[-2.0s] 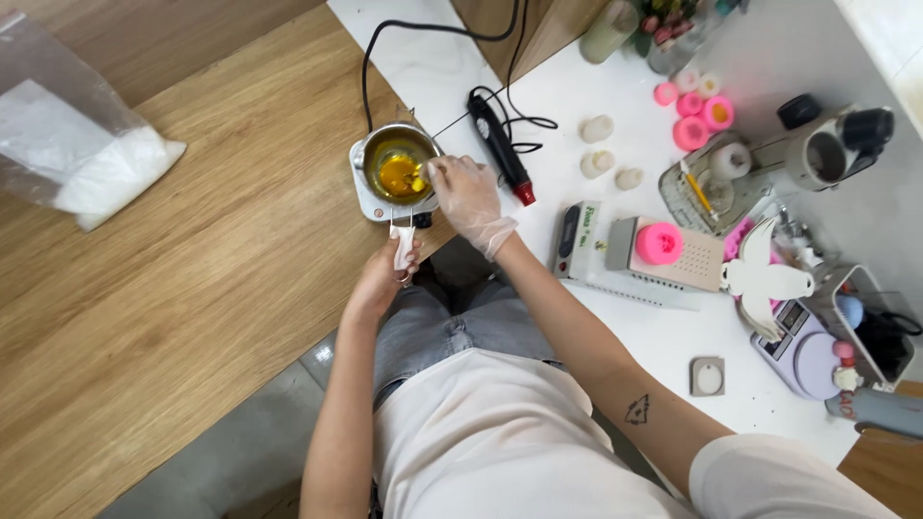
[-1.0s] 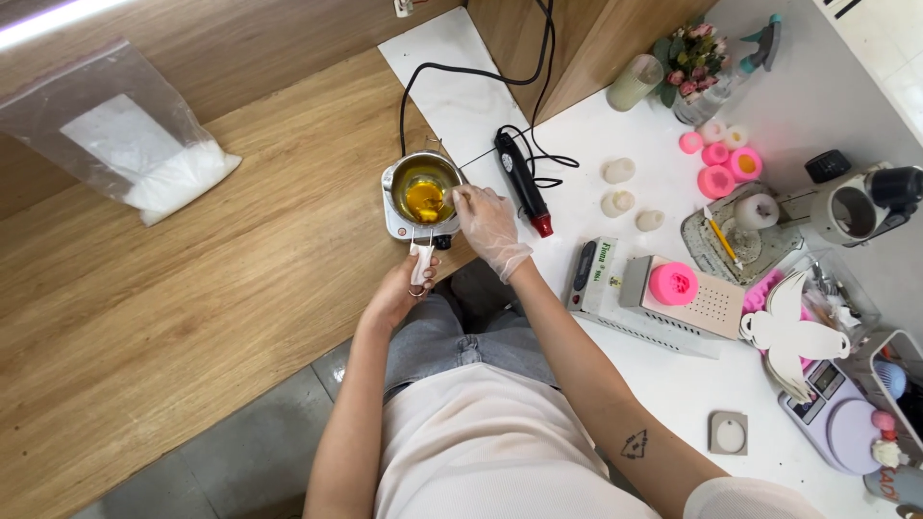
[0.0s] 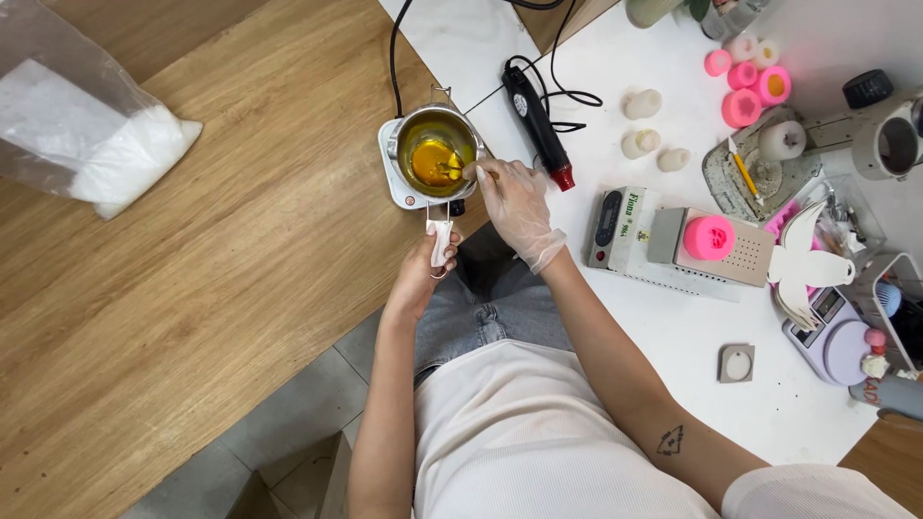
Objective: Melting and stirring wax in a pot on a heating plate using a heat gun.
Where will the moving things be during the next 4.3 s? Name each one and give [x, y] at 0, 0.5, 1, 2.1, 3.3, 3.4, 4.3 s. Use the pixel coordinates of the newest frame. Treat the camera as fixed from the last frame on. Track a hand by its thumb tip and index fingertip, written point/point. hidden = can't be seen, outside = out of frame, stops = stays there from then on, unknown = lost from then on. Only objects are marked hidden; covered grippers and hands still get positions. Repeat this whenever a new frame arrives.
small gold stirring spoon: [464, 169] [475, 164] [463, 166] [454, 163] [454, 138] [443, 146] [456, 147]
right hand: [482, 173]/[477, 170] [489, 174]/[482, 175] [475, 170]/[470, 168] [465, 167]/[459, 164] [461, 130]/[455, 156] [456, 133]/[449, 155] [456, 135]/[451, 157]

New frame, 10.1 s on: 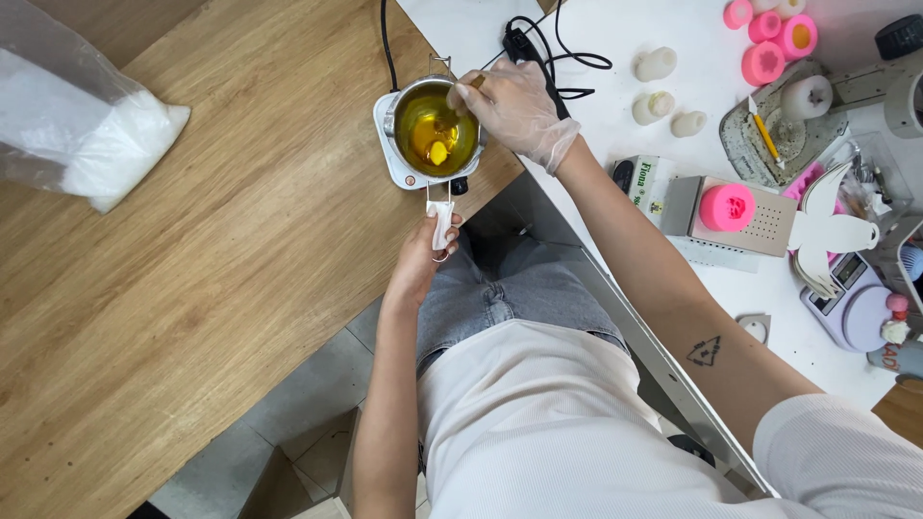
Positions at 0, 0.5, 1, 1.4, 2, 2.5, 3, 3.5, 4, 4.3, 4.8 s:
small gold stirring spoon: [460, 98] [454, 96] [450, 105] [454, 101] [449, 103] [450, 111] [448, 117] [451, 114] [445, 122] [448, 117] [445, 124]
right hand: [459, 94]/[459, 120] [459, 92]/[460, 115] [455, 99]/[454, 118] [452, 100]/[454, 124] [456, 96]/[455, 118] [450, 100]/[450, 123] [450, 100]/[457, 125] [457, 103]/[460, 128] [450, 107]/[451, 134] stops

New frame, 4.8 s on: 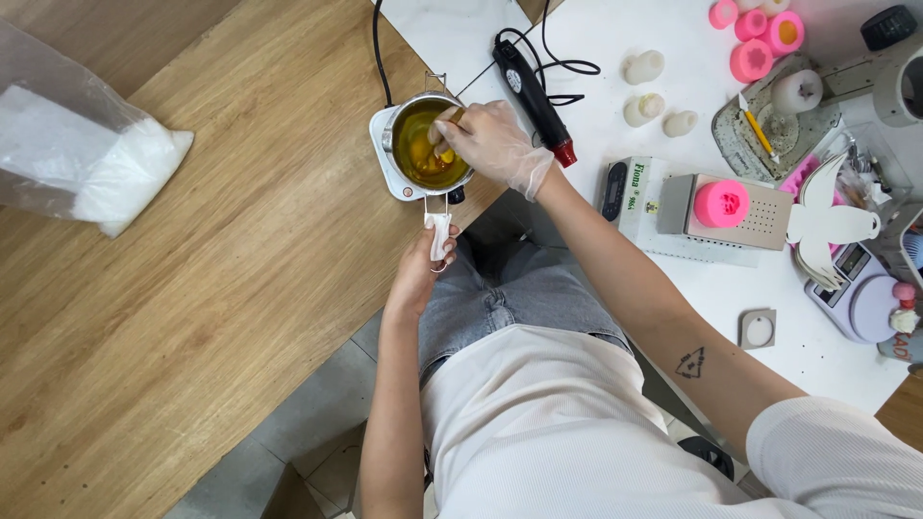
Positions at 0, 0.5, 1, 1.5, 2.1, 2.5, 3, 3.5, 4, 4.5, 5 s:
black heat gun with red nozzle: [532, 99] [532, 99] [532, 99] [532, 99] [532, 99] [532, 99] [532, 99] [532, 99] [532, 99] [509, 79] [540, 88]
small gold stirring spoon: [441, 133] [444, 129] [456, 122] [449, 119] [455, 122] [454, 139] [461, 143] [450, 142] stops
folded white tissue: [437, 235] [440, 234] [437, 235] [434, 234] [428, 237] [396, 240] [355, 264] [460, 235] [371, 236] [328, 241] [333, 230]
left hand: [430, 219]/[459, 231] [429, 220]/[459, 232] [429, 220]/[458, 233] [427, 221]/[456, 232] [407, 225]/[435, 225] [380, 233]/[399, 228] [344, 270]/[350, 252] [465, 231]/[453, 228] [390, 228]/[371, 220] [332, 237]/[322, 229] [338, 229]/[328, 220]
right hand: [444, 117]/[450, 136] [444, 117]/[447, 137] [455, 115]/[458, 137] [454, 113]/[455, 135] [466, 114]/[462, 128] [478, 129]/[469, 137] [503, 129]/[493, 124] [630, 139]/[612, 128] [591, 123]/[576, 124] [506, 91]/[504, 34] [531, 59]/[555, 8]

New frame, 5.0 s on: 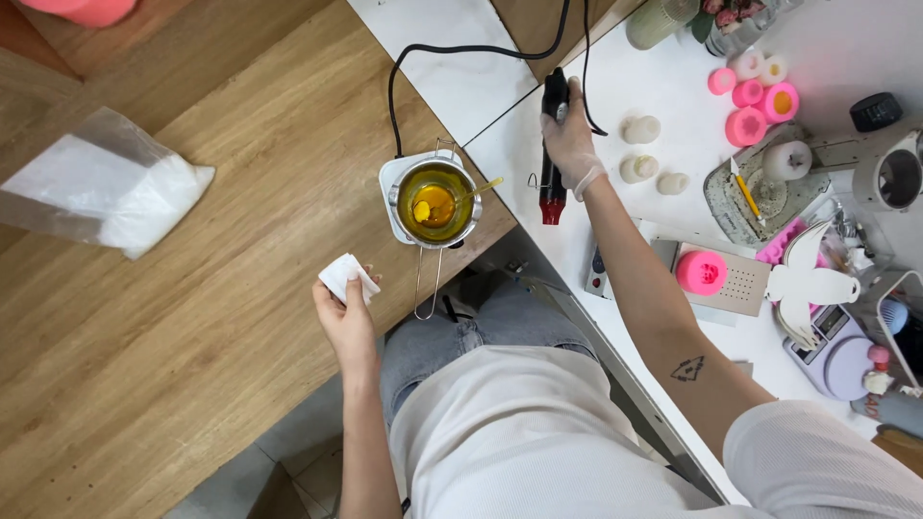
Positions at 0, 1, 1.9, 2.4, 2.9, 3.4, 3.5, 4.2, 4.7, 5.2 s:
black heat gun with red nozzle: [554, 144] [574, 104] [562, 120] [584, 138] [562, 190] [551, 190] [545, 187] [545, 189] [543, 194] [537, 201]
folded white tissue: [348, 278] [399, 276] [399, 280] [369, 307] [331, 324] [326, 314] [333, 310] [365, 282] [390, 288] [400, 288]
left hand: [352, 278]/[343, 267] [394, 273]/[397, 267] [392, 274]/[390, 272] [384, 303]/[362, 295] [358, 333]/[317, 305] [325, 321]/[328, 302] [331, 319]/[329, 297] [356, 292]/[356, 270] [381, 292]/[389, 269] [375, 286]/[405, 276]
right hand: [547, 119]/[574, 73] [592, 43]/[580, 55] [579, 64]/[602, 61] [619, 90]/[622, 97] [606, 162]/[596, 167] [599, 174]/[605, 183] [594, 174]/[601, 184] [587, 185]/[587, 194] [586, 190]/[585, 196] [585, 197]/[563, 196]

